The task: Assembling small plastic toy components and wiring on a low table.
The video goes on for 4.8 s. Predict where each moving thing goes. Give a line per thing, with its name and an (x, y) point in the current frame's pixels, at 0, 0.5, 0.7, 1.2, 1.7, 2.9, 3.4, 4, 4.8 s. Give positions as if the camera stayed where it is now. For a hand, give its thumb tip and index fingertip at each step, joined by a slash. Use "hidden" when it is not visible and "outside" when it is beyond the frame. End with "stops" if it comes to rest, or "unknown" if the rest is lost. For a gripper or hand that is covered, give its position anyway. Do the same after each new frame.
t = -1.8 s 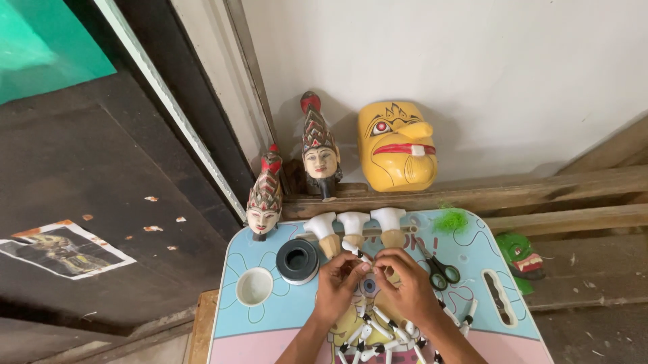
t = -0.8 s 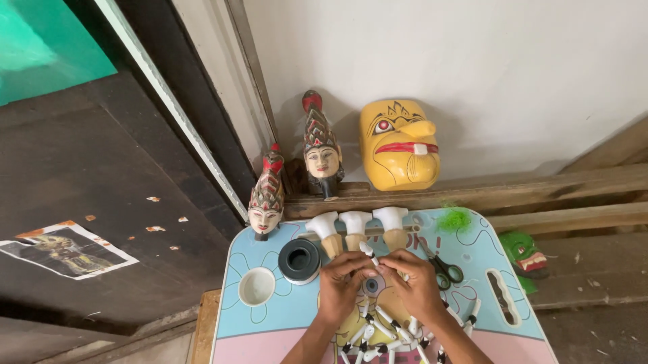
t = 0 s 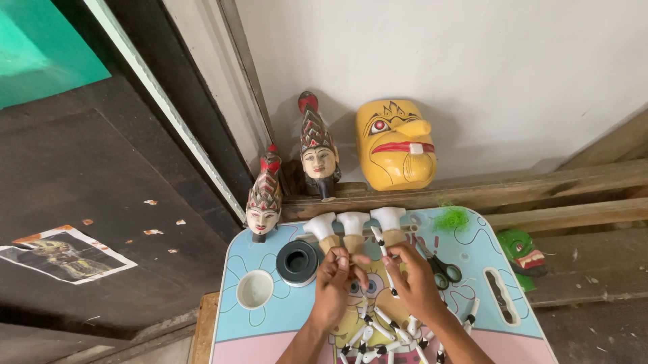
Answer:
white and black jointed puppet arm: (386, 259) (379, 257) (376, 259) (366, 273) (369, 260) (374, 265) (379, 272) (378, 268) (373, 265)
left hand: (343, 256)/(348, 260) (373, 273)/(379, 263) (371, 273)/(375, 268) (364, 265)/(358, 280) (361, 272)/(355, 284) (370, 269)/(362, 288) (372, 270)/(360, 293) (372, 272)/(359, 293) (359, 270)/(360, 288)
right hand: (384, 262)/(383, 257) (379, 267)/(376, 262) (379, 269)/(377, 262) (371, 279)/(369, 260) (372, 274)/(371, 254) (373, 281)/(373, 260) (374, 280)/(374, 262) (378, 277)/(375, 259) (374, 279)/(368, 266)

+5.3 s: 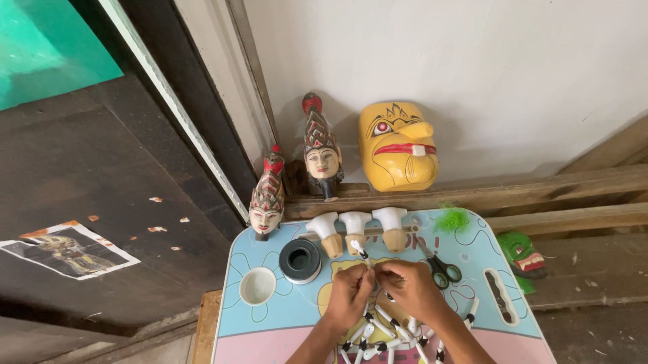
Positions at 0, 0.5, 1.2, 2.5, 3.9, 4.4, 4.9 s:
white and black jointed puppet arm: (369, 264) (381, 265) (357, 269) (385, 259) (375, 256) (370, 261) (367, 260)
left hand: (372, 274)/(368, 291) (369, 269)/(371, 277) (369, 270)/(372, 275) (374, 285)/(370, 270) (370, 264)/(376, 281) (370, 274)/(372, 278) (370, 271)/(373, 274)
right hand: (380, 283)/(375, 271) (385, 274)/(380, 267) (374, 285)/(373, 277) (389, 265)/(388, 258) (378, 271)/(378, 264) (372, 279)/(371, 273) (375, 278)/(371, 276)

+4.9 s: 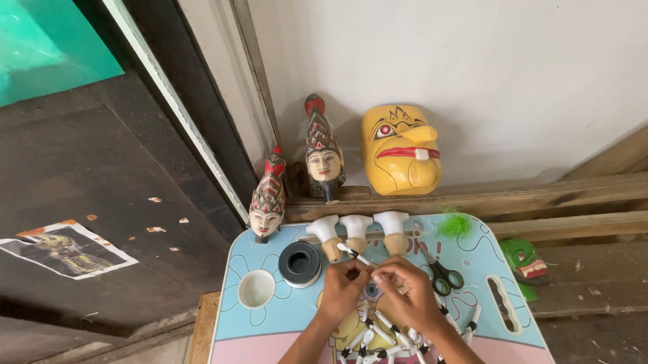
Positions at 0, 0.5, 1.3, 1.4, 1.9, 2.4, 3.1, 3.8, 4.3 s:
right hand: (376, 281)/(371, 279) (386, 279)/(378, 274) (378, 292)/(376, 285) (379, 291)/(376, 284) (390, 277)/(388, 275) (413, 261)/(414, 258) (378, 281)/(375, 260) (380, 276)/(377, 276) (383, 275)/(379, 262)

